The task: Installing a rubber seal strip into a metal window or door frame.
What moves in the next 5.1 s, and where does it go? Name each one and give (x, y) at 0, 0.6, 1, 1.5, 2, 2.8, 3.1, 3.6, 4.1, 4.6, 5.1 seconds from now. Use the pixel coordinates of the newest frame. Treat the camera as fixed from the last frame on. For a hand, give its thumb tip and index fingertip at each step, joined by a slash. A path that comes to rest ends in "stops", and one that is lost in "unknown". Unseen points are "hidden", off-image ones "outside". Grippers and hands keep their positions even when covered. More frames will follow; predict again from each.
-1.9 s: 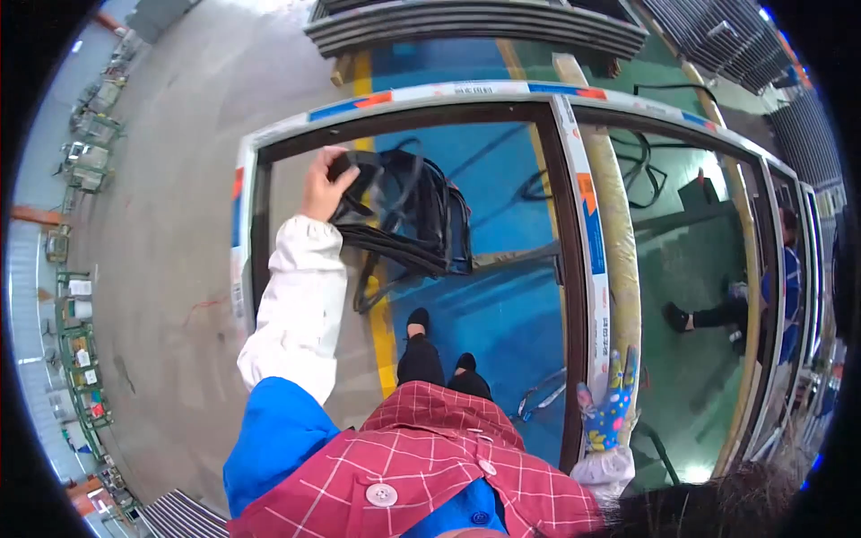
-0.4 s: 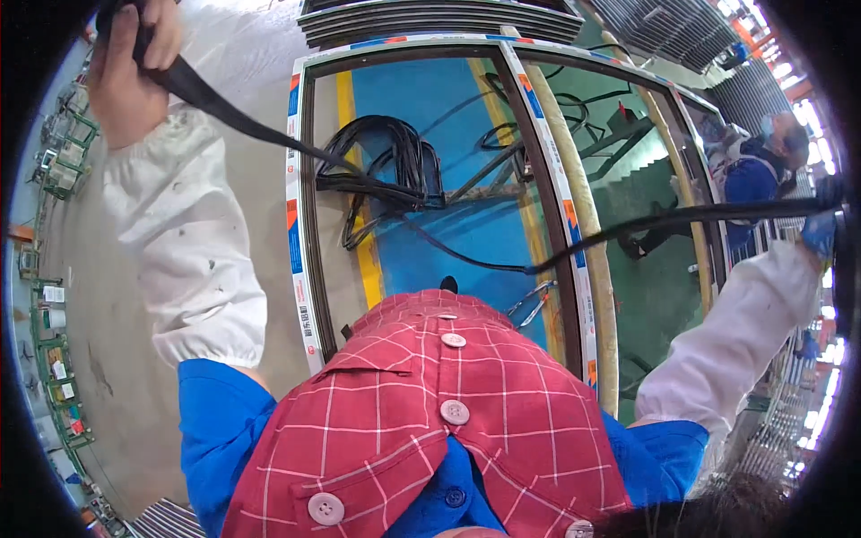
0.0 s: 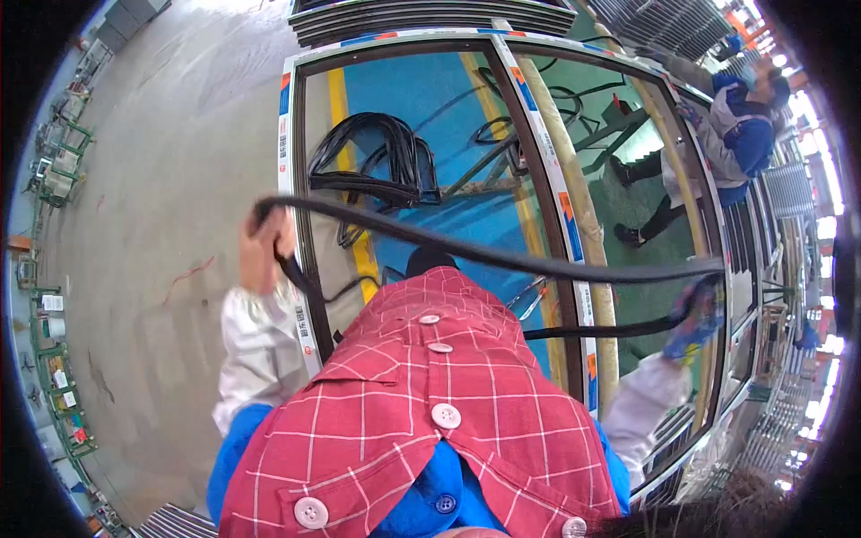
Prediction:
black rubber seal strip: (478, 254) (469, 159) (487, 115) (471, 59) (473, 61) (482, 73) (482, 77) (485, 83) stops
left hand: (277, 206)/(279, 204) (332, 167)/(329, 128) (413, 124)/(418, 111) (412, 87)/(419, 90) (452, 80)/(457, 85) (509, 99)/(504, 100) stops
right hand: (712, 288)/(708, 277) (557, 141)/(548, 112) (544, 130)/(548, 103) (500, 152)/(491, 151) (496, 122)/(498, 123) (508, 111)/(520, 113) (505, 84)/(519, 76) (506, 88)/(525, 82) (507, 84)/(524, 75) stops

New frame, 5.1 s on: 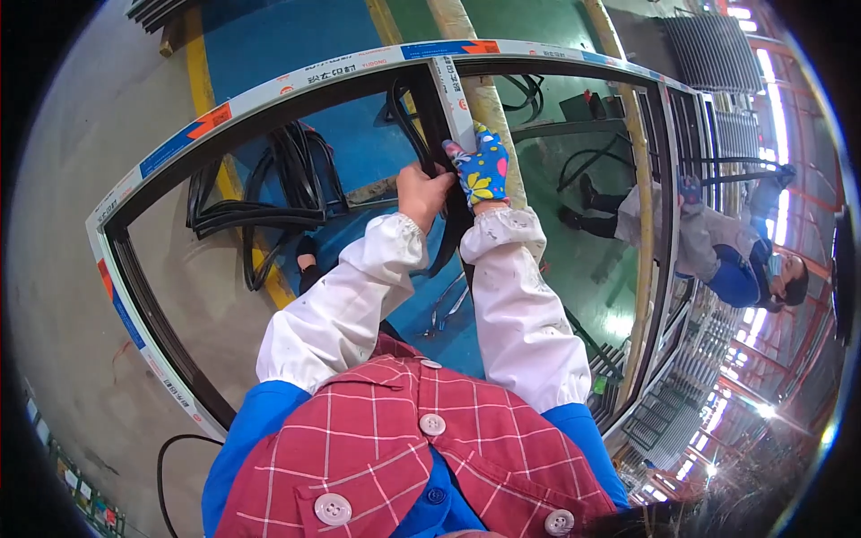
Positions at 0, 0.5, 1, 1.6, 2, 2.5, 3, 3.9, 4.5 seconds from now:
black rubber seal strip: (414, 137) (413, 140) (417, 138) (420, 138) (410, 139) (383, 122) (361, 100) (356, 95) (341, 99)
left hand: (448, 175)/(443, 176) (445, 175)/(439, 177) (448, 177)/(442, 176) (451, 174)/(440, 172) (438, 176)/(432, 177) (361, 149)/(355, 153) (343, 120)/(337, 124) (328, 108)/(316, 116) (327, 109)/(319, 103)
right hand: (445, 146)/(470, 125) (442, 146)/(467, 129) (434, 125)/(464, 104) (433, 109)/(463, 98) (439, 102)/(461, 96) (435, 93)/(461, 92) (428, 81)/(454, 72) (403, 76)/(403, 53) (361, 87)/(349, 58)

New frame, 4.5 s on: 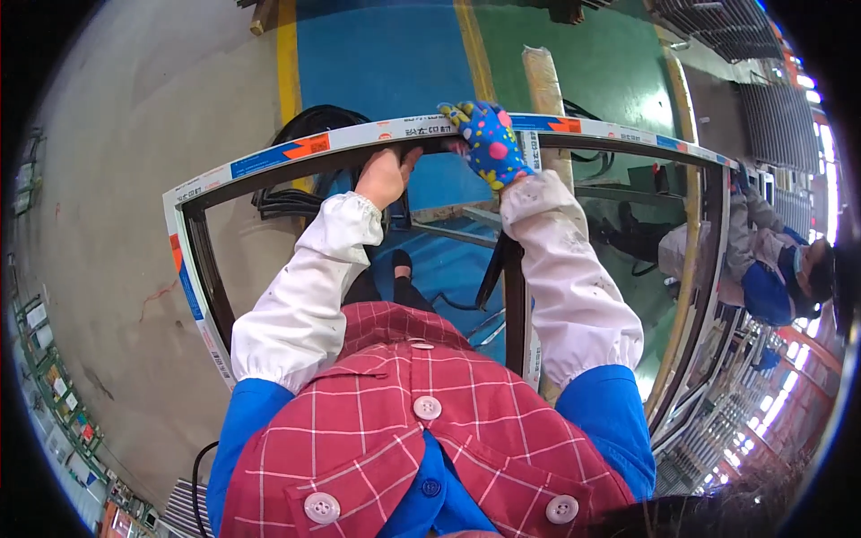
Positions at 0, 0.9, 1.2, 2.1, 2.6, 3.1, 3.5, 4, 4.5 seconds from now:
black rubber seal strip: (430, 145) (304, 274) (234, 288) (214, 219) (224, 218) (233, 204) (233, 207) (232, 209) (218, 226)
left hand: (416, 151)/(409, 141) (285, 354)/(261, 305) (250, 394)/(267, 378) (233, 246)/(234, 235) (257, 211)/(263, 217) (267, 178)/(267, 181) (267, 188)/(268, 185) (275, 193)/(269, 185) (231, 244)/(237, 226)
right hand: (451, 140)/(445, 110) (341, 231)/(318, 247) (326, 232)/(334, 224) (281, 188)/(275, 171) (278, 188)/(275, 172) (282, 166)/(266, 139) (266, 173)/(255, 148) (251, 181)/(236, 149) (258, 178)/(221, 154)

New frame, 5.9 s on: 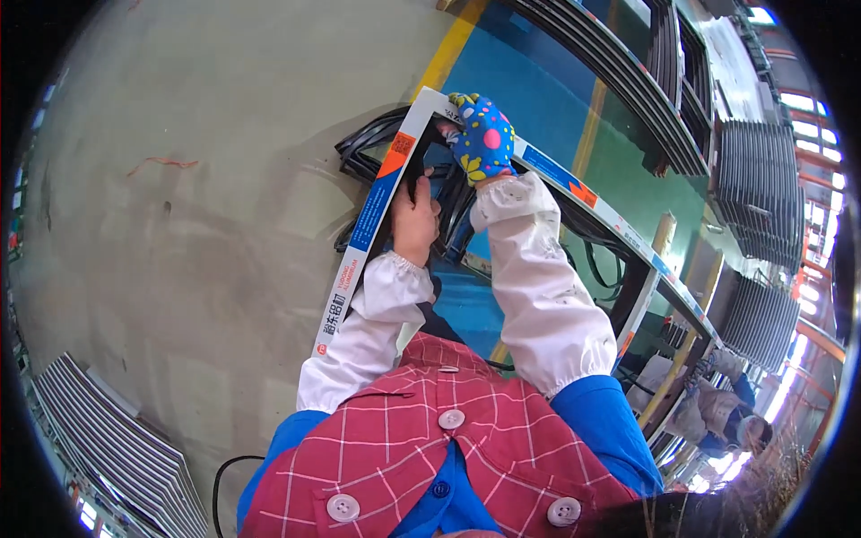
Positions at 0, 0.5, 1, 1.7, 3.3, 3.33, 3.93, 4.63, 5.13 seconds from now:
black rubber seal strip: (417, 161) (568, 215) (592, 231) (453, 204) (409, 192) (409, 200) (380, 221) (372, 222) (367, 244)
left hand: (426, 179)/(432, 177) (532, 246)/(526, 229) (580, 218)/(582, 213) (578, 218)/(576, 214) (422, 250)/(421, 238) (419, 256)/(418, 246) (390, 268)/(388, 267) (378, 262)/(378, 258) (378, 261)/(379, 259)
right hand: (440, 126)/(450, 99) (573, 242)/(615, 195) (600, 238)/(622, 210) (588, 220)/(597, 195) (535, 182)/(551, 161) (535, 181)/(552, 158) (406, 144)/(375, 130) (388, 166)/(357, 156) (370, 208)/(341, 202)

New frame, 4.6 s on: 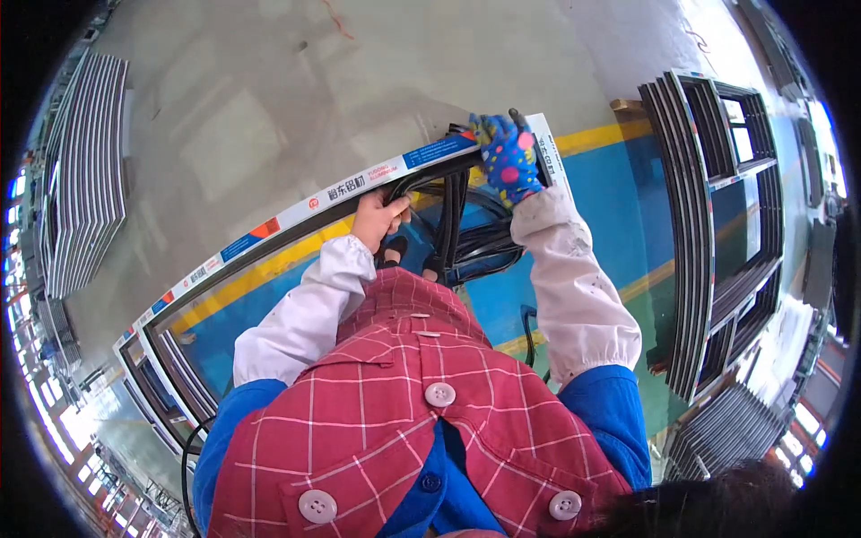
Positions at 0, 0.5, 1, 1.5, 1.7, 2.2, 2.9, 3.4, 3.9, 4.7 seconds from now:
black rubber seal strip: (430, 172) (414, 180) (387, 211) (280, 275) (240, 328) (211, 367) (126, 424) (135, 380) (169, 429) (96, 393)
left hand: (408, 200)/(410, 199) (409, 198)/(411, 199) (369, 262)/(368, 257) (258, 306)/(254, 292) (238, 335)/(225, 319) (266, 433)/(245, 450) (180, 419)/(178, 422) (239, 430)/(230, 426) (233, 483)/(231, 484) (117, 437)/(118, 431)
right hand: (476, 150)/(464, 124) (439, 161)/(427, 138) (433, 169)/(424, 142) (303, 231)/(278, 188) (205, 336)/(204, 326) (219, 401)/(226, 392) (128, 414)/(133, 413) (48, 314)/(53, 317) (117, 348)/(122, 344) (139, 381)/(140, 360)

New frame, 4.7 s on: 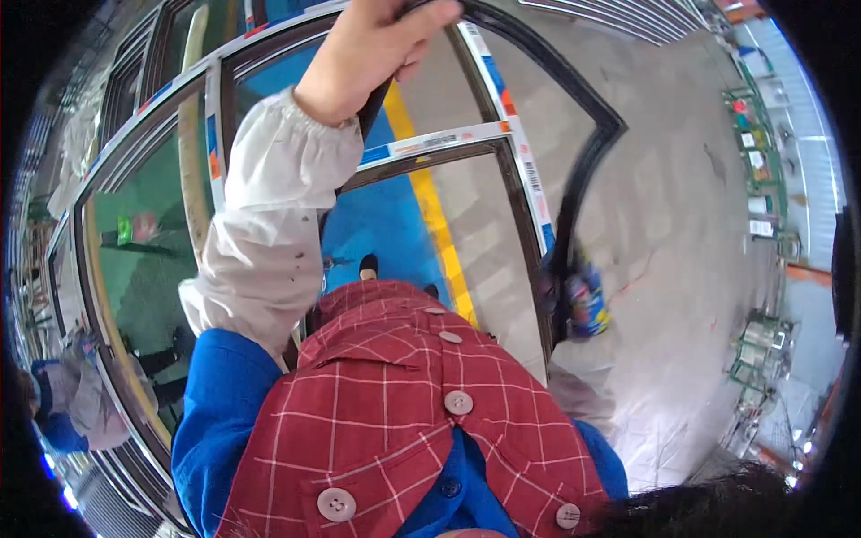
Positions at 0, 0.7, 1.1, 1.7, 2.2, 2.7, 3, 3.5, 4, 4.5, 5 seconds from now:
black rubber seal strip: (612, 124) (496, 145) (495, 146) (494, 173) (491, 177) (493, 183) (491, 184) (491, 187) (466, 170) stops
left hand: (454, 23)/(456, 31) (466, 204)/(466, 208) (478, 207)/(475, 206) (517, 227)/(514, 230) (517, 228)/(516, 231) (519, 227)/(517, 229) (521, 231)/(517, 231) (512, 234)/(512, 231) (452, 191)/(454, 190) (461, 186)/(461, 188) (459, 183)/(459, 181)
right hand: (561, 276)/(556, 239) (511, 250)/(508, 241) (510, 243)/(504, 247) (538, 236)/(558, 219) (524, 222)/(538, 212) (523, 219)/(538, 216) (521, 210)/(535, 206) (516, 212)/(540, 193) (518, 204)/(540, 189) (516, 194)/(541, 181) (511, 169)/(533, 161)

